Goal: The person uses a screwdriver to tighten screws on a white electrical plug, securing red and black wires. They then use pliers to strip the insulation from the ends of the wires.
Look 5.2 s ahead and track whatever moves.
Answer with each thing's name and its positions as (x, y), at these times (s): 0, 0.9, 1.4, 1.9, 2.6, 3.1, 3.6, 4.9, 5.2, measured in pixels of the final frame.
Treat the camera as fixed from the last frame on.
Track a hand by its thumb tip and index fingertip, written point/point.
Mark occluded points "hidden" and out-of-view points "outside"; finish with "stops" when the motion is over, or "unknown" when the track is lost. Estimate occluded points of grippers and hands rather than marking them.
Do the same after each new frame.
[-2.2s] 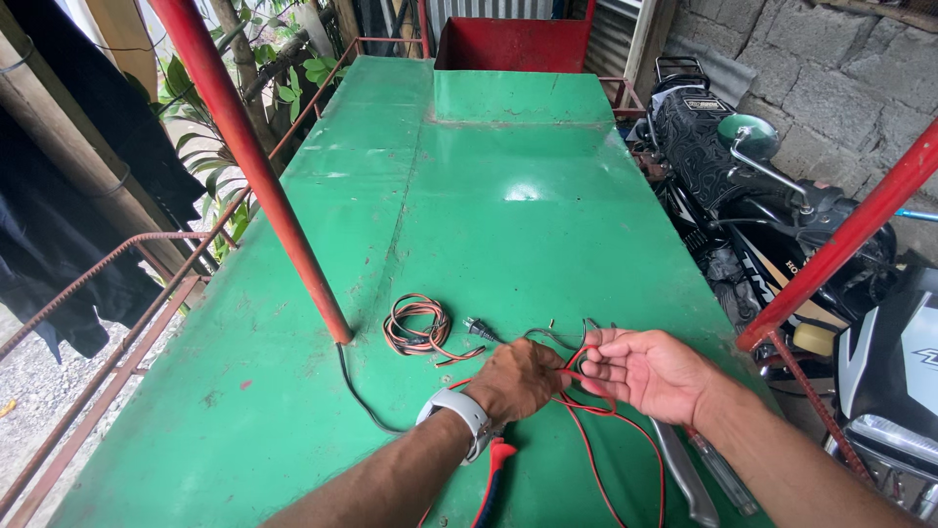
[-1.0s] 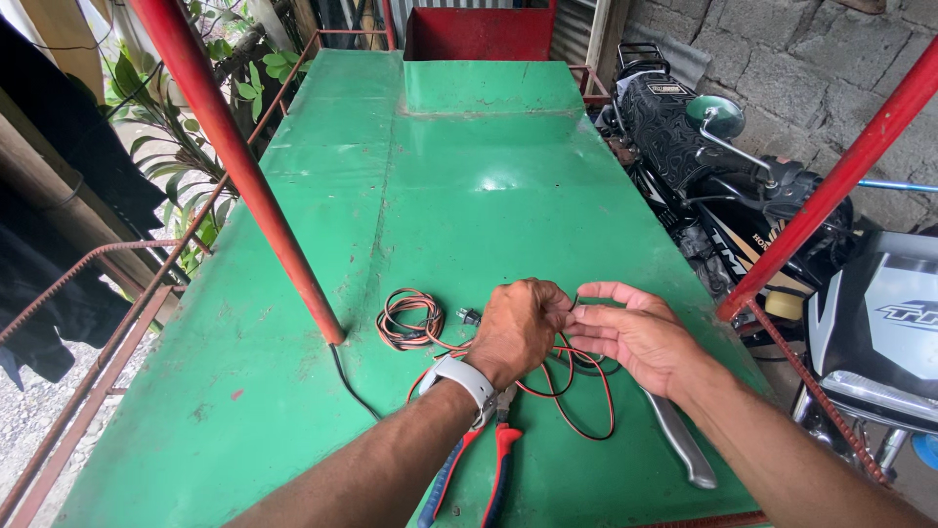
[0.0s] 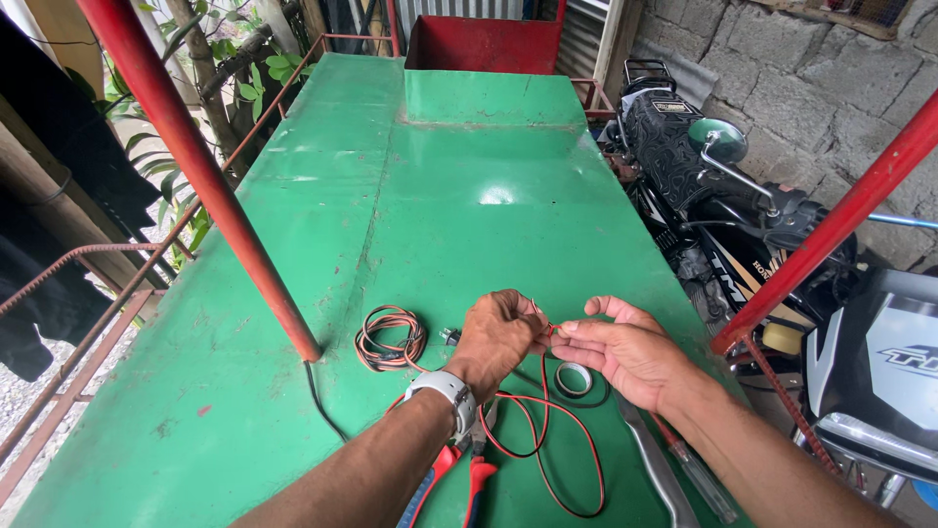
red and black wire: (544, 411) (534, 401) (528, 400) (525, 404) (519, 395) (520, 395) (523, 398) (563, 410) (563, 408)
red and blue pliers: (462, 472) (462, 472) (462, 472) (462, 472) (462, 472) (449, 456) (460, 404) (552, 388) (555, 390)
left hand: (544, 314)/(544, 321) (523, 298)/(525, 309) (530, 324)/(529, 324) (498, 382)/(511, 366) (489, 493)/(448, 469) (454, 471)/(437, 429) (454, 412)/(432, 401) (557, 352)/(552, 363) (560, 356)/(556, 364)
right hand: (575, 323)/(585, 310) (628, 350)/(635, 344) (595, 355)/(585, 345) (560, 334)/(551, 338) (569, 323)/(567, 326) (576, 321)/(568, 326) (577, 322)/(571, 328) (571, 293)/(568, 291) (570, 298)/(566, 296)

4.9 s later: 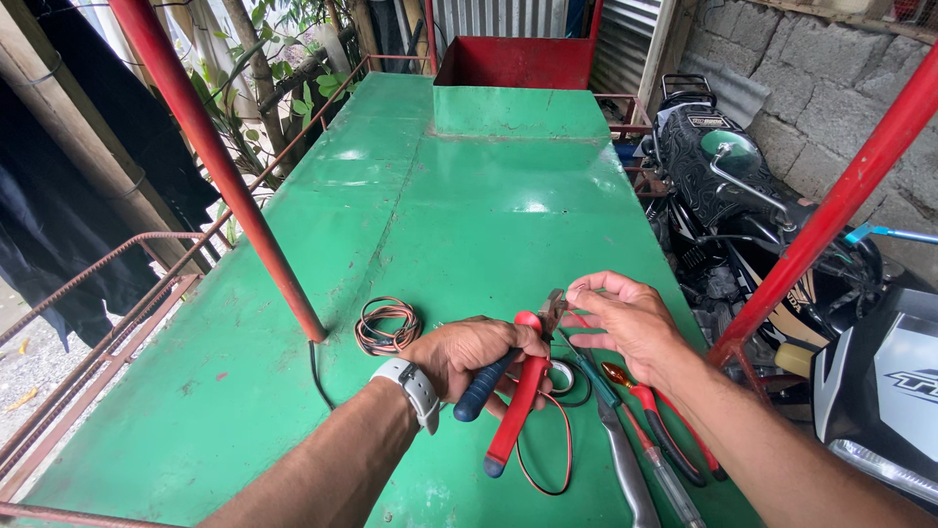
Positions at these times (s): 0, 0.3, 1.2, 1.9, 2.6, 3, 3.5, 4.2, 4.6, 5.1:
red and black wire: (557, 411) (558, 410) (554, 398) (547, 398) (541, 392) (541, 393) (540, 396) (535, 392) stops
red and blue pliers: (517, 370) (518, 371) (504, 367) (506, 363) (498, 355) (498, 356) (497, 347) (492, 336) (493, 335) (499, 329)
red and black cutting pliers: (664, 418) (664, 418) (664, 418) (664, 418) (664, 418) (652, 387) (610, 317) (551, 300) (555, 295) (551, 287)
left hand: (547, 349)/(545, 361) (549, 352)/(548, 362) (533, 349)/(532, 356) (540, 347)/(535, 362) (531, 338)/(528, 349) (529, 334)/(527, 349) (520, 319)/(502, 337) (509, 304)/(495, 325) (510, 302)/(497, 325) (513, 294)/(505, 318)
right hand: (573, 296)/(572, 295) (573, 301)/(570, 300) (571, 317)/(567, 297) (566, 304)/(567, 286) (640, 398)/(657, 361) (657, 429)/(674, 384) (619, 324)/(611, 334) (606, 370)/(567, 344) (600, 359)/(567, 344) (585, 368)/(553, 328)

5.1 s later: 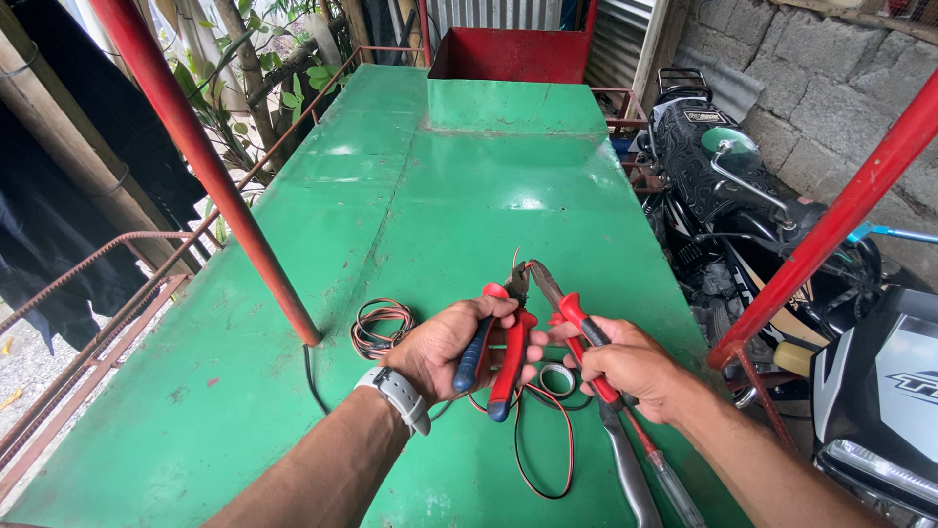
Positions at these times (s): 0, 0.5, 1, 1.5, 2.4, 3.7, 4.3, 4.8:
red and black wire: (533, 393) (535, 391) (532, 388) (508, 399) (506, 394) (509, 400) (532, 387) (539, 377)
red and black cutting pliers: (576, 323) (573, 320) (560, 313) (554, 324) (556, 321) (561, 323) (565, 318) (582, 332)
left hand: (512, 297)/(505, 322) (513, 304)/(507, 325) (521, 320)/(521, 322) (509, 333)/(492, 325) (506, 338)/(489, 328) (514, 337)/(496, 332) (518, 323)/(526, 325) (517, 328)/(520, 331)
right hand: (586, 371)/(553, 330) (590, 363)/(556, 328) (570, 367)/(551, 343) (560, 351)/(528, 330) (568, 346)/(533, 321) (569, 351)/(549, 325) (571, 338)/(553, 312) (583, 364)/(561, 332)

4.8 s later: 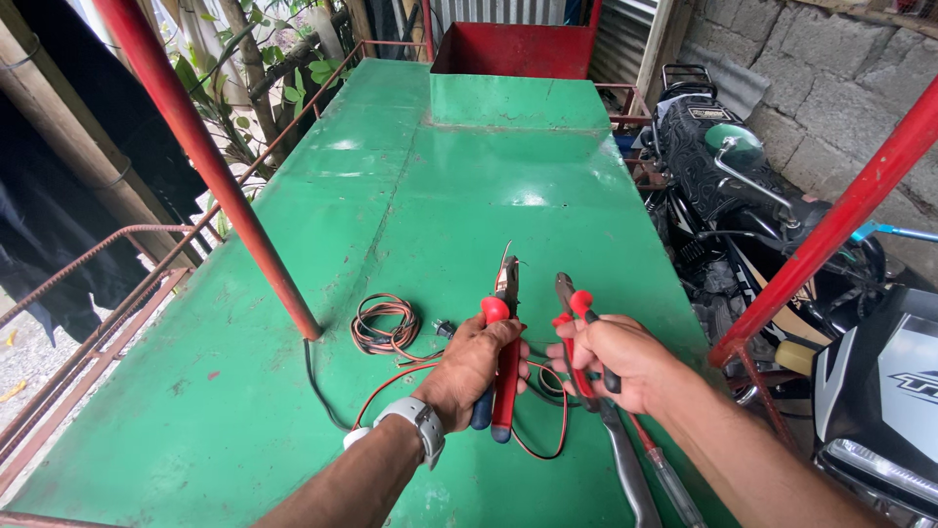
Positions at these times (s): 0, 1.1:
red and black wire: (536, 374) (506, 384)
red and blue pliers: (500, 340) (446, 365)
red and black cutting pliers: (579, 329) (606, 331)
left hand: (515, 325)/(518, 328) (465, 348)/(471, 355)
right hand: (581, 361)/(559, 330) (598, 351)/(586, 340)

